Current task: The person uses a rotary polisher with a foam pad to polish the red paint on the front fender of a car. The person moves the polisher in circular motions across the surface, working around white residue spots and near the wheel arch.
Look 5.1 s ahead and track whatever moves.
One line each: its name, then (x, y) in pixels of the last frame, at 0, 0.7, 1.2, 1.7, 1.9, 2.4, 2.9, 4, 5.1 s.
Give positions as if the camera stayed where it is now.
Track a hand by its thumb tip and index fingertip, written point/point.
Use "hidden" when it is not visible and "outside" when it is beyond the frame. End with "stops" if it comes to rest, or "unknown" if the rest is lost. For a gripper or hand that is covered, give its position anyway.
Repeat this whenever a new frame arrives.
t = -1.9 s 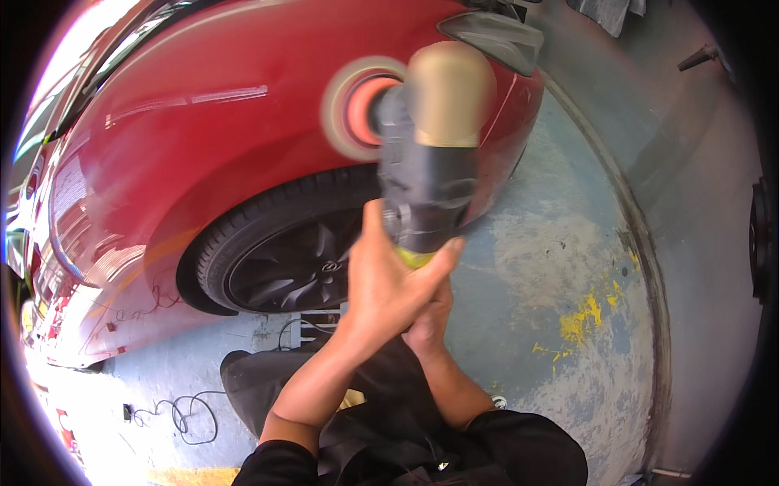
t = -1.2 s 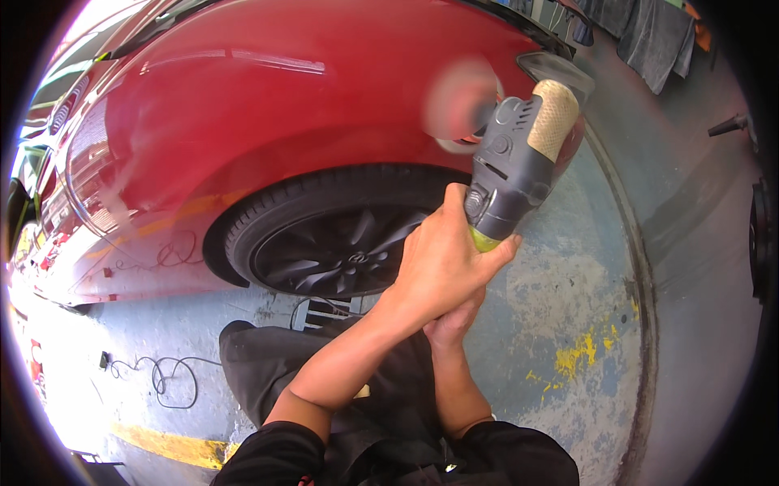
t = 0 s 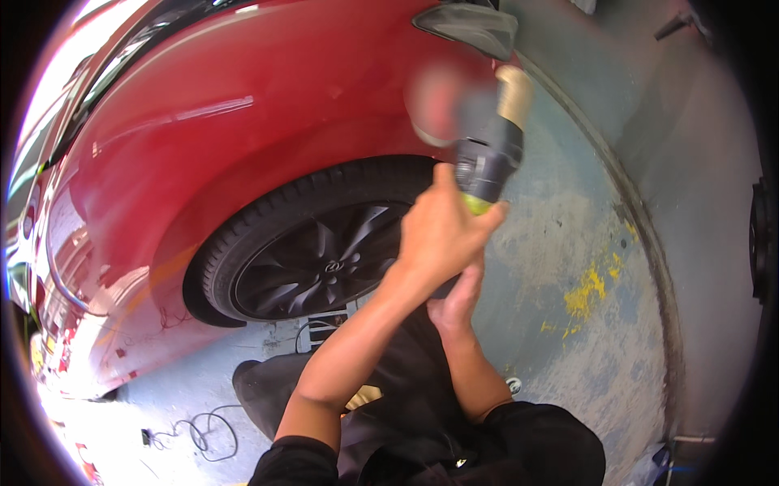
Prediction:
gray rotary polisher with foam pad: (484, 143) (229, 207) (232, 207) (192, 232) (299, 189) (170, 262) (425, 190) (176, 360) (141, 339)
left hand: (493, 207)/(446, 187) (300, 257)/(274, 234) (307, 266)/(276, 238) (273, 276)/(245, 249) (354, 256)/(314, 228) (241, 301)/(223, 263) (429, 263)/(384, 217) (179, 359)/(187, 353) (127, 322)/(148, 346)
right hand: (459, 252)/(455, 219) (311, 333)/(318, 236) (302, 344)/(312, 249) (285, 354)/(289, 257) (325, 334)/(344, 252) (267, 351)/(267, 267) (387, 293)/(367, 247) (242, 375)/(193, 334) (179, 343)/(154, 301)

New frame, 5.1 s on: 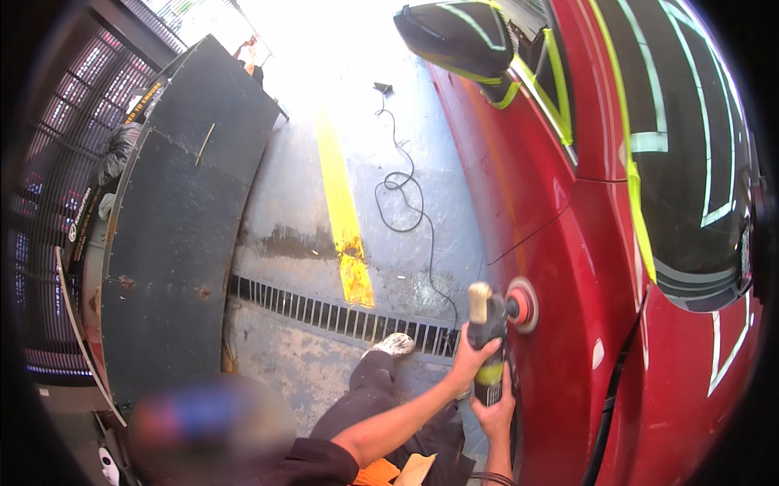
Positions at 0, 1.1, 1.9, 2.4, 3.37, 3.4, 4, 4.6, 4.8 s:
gray rotary polisher with foam pad: (489, 330) (485, 292) (487, 286) (495, 369) (486, 327) (488, 336) (517, 428) (503, 301) (506, 337)
left hand: (499, 343)/(485, 324) (489, 283)/(459, 259) (489, 276)/(459, 254) (502, 368)/(470, 337) (493, 318)/(467, 291) (495, 330)/(467, 302) (525, 439)/(489, 398) (512, 297)/(476, 257) (521, 345)/(480, 300)
right hand: (474, 398)/(508, 363) (469, 369)/(504, 330) (476, 365)/(507, 323) (477, 441)/(512, 405) (474, 398)/(507, 359) (474, 407)/(508, 369) (485, 482)/(523, 449) (480, 373)/(517, 332) (477, 407)/(515, 372)

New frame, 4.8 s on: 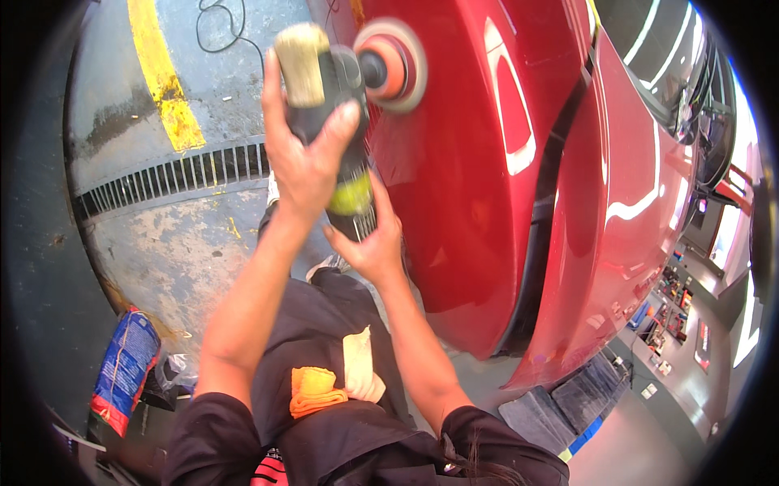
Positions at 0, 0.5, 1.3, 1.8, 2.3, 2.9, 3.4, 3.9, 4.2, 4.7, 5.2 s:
gray rotary polisher with foam pad: (335, 109) (378, 225) (362, 19) (378, 4) outside (420, 82) (432, 216) (428, 301) (436, 256) (486, 174) outside
left hand: (357, 110)/(275, 57) (411, 262)/(327, 191) (422, 25)/outside (439, 7)/outside unknown
right hand: (326, 229)/(368, 167) (355, 304)/(389, 256) (277, 221)/(342, 127) (286, 219)/(342, 121) (294, 96)/(361, 21) (338, 251)/(390, 158) (361, 357)/(383, 267) (379, 381)/(398, 317) (377, 363)/(397, 289) (398, 359)/(396, 262) (357, 235)/(358, 126)

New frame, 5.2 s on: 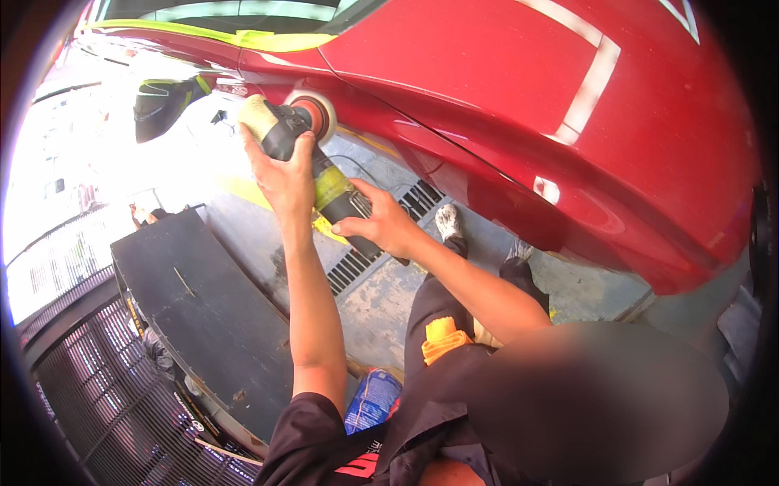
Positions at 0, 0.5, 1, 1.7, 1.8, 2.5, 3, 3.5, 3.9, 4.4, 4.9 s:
gray rotary polisher with foam pad: (295, 143) (444, 212) (506, 257) (426, 213) (433, 216) (363, 173) (392, 175) (419, 182) (435, 194) (477, 232) (501, 253)
left hand: (309, 132)/(243, 125) (471, 216)/(383, 196) (526, 260)/(457, 257) (422, 216)/(385, 211) (427, 220)/(390, 211) (402, 184)/(340, 194) (427, 202)/(358, 197) (450, 215)/(379, 209) (466, 224)/(392, 218) (521, 259)/(455, 250) (529, 267)/(480, 265)
right hand: (338, 230)/(336, 192) (487, 308)/(479, 254) (536, 314)/(533, 267) (476, 263)/(466, 216) (481, 266)/(471, 218) (426, 239)/(416, 177) (447, 250)/(444, 187) (470, 265)/(470, 201) (480, 273)/(479, 207) (527, 290)/(525, 237) (541, 294)/(535, 254)

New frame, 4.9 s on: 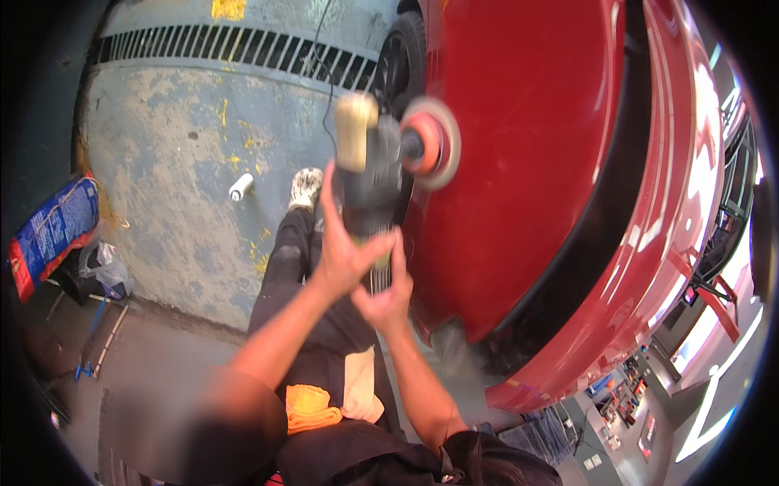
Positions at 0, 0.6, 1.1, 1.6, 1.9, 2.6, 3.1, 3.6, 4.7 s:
gray rotary polisher with foam pad: (371, 176) (365, 215) (365, 292) (396, 333) (395, 335) (383, 295) (390, 317) (403, 326) (433, 190)
left hand: (396, 233)/(332, 156) (381, 266)/(337, 198) (382, 325)/(344, 284) (414, 365)/(390, 334) (416, 365)/(395, 339) (416, 336)/(383, 297) (411, 353)/(385, 314) (425, 360)/(395, 321) (449, 285)/(413, 215)
right hand: (349, 277)/(399, 226) (345, 303)/(391, 257) (363, 352)/(391, 319) (400, 380)/(416, 348) (401, 381)/(415, 348) (387, 350)/(410, 312) (379, 367)/(405, 329) (385, 372)/(417, 333) (384, 320)/(438, 253)

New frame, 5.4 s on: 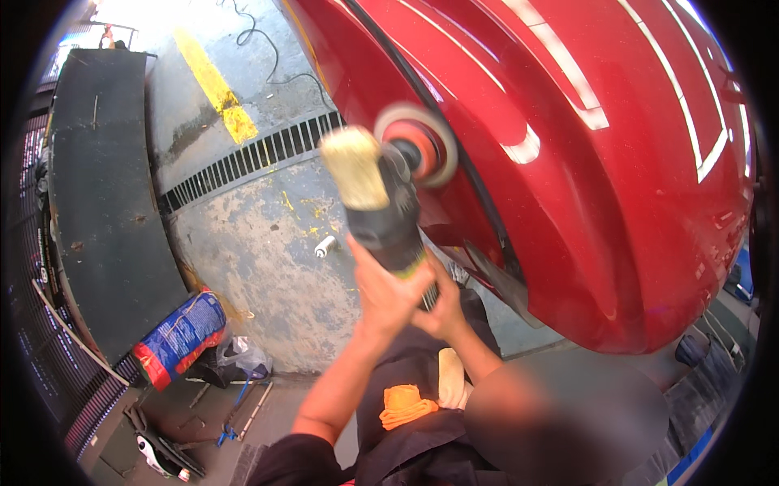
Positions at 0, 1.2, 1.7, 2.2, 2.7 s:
gray rotary polisher with foam pad: (385, 209) (435, 274) (322, 127) (379, 189) (282, 38)
left hand: (427, 256)/(370, 215) (469, 306)/(429, 283) (368, 164)/(325, 146) (415, 230)/(371, 200) (331, 71)/(288, 62)
right hand: (396, 307)/(418, 239) (448, 340)/(463, 288) (361, 224)/(370, 160) (394, 275)/(409, 215) (315, 140)/(335, 78)

